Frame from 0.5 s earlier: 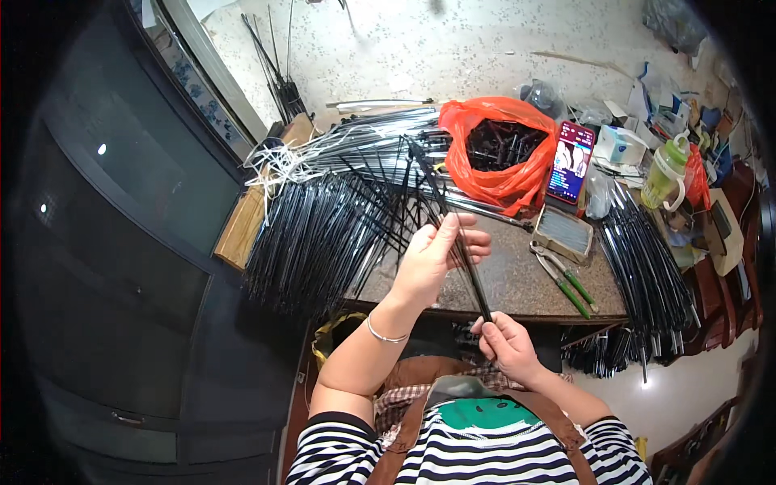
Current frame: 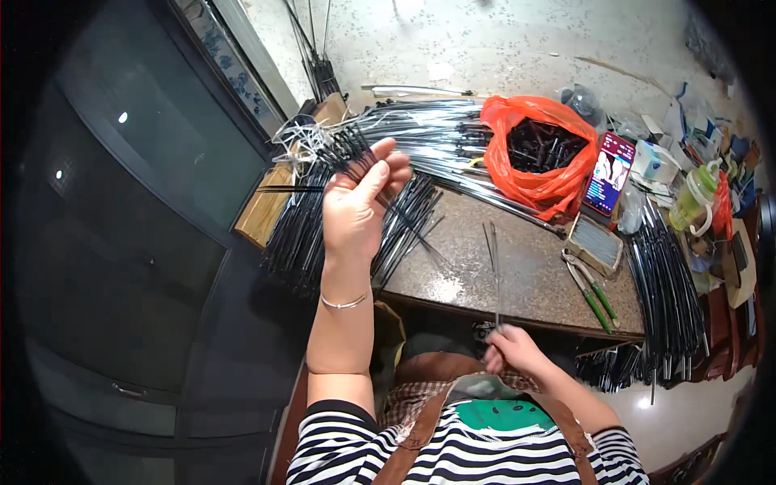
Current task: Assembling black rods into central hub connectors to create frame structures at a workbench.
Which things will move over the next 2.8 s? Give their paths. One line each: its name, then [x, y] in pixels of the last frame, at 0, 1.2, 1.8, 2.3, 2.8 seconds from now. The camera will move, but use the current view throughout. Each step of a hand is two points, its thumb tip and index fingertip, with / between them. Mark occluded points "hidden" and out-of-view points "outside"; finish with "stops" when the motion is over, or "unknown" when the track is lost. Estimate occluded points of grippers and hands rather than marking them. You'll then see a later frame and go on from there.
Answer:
bundle of thin black hinged rods: [370, 182] [519, 270] [524, 270] [513, 291] [517, 281]
left hand: [394, 174]/[402, 157] [531, 294]/[541, 283] [536, 295]/[541, 288] [530, 307]/[538, 300] [543, 292]/[552, 288]
right hand: [498, 343]/[495, 356] [562, 250]/[559, 240] [546, 269]/[537, 239] [502, 268]/[513, 229] [601, 264]/[605, 260]

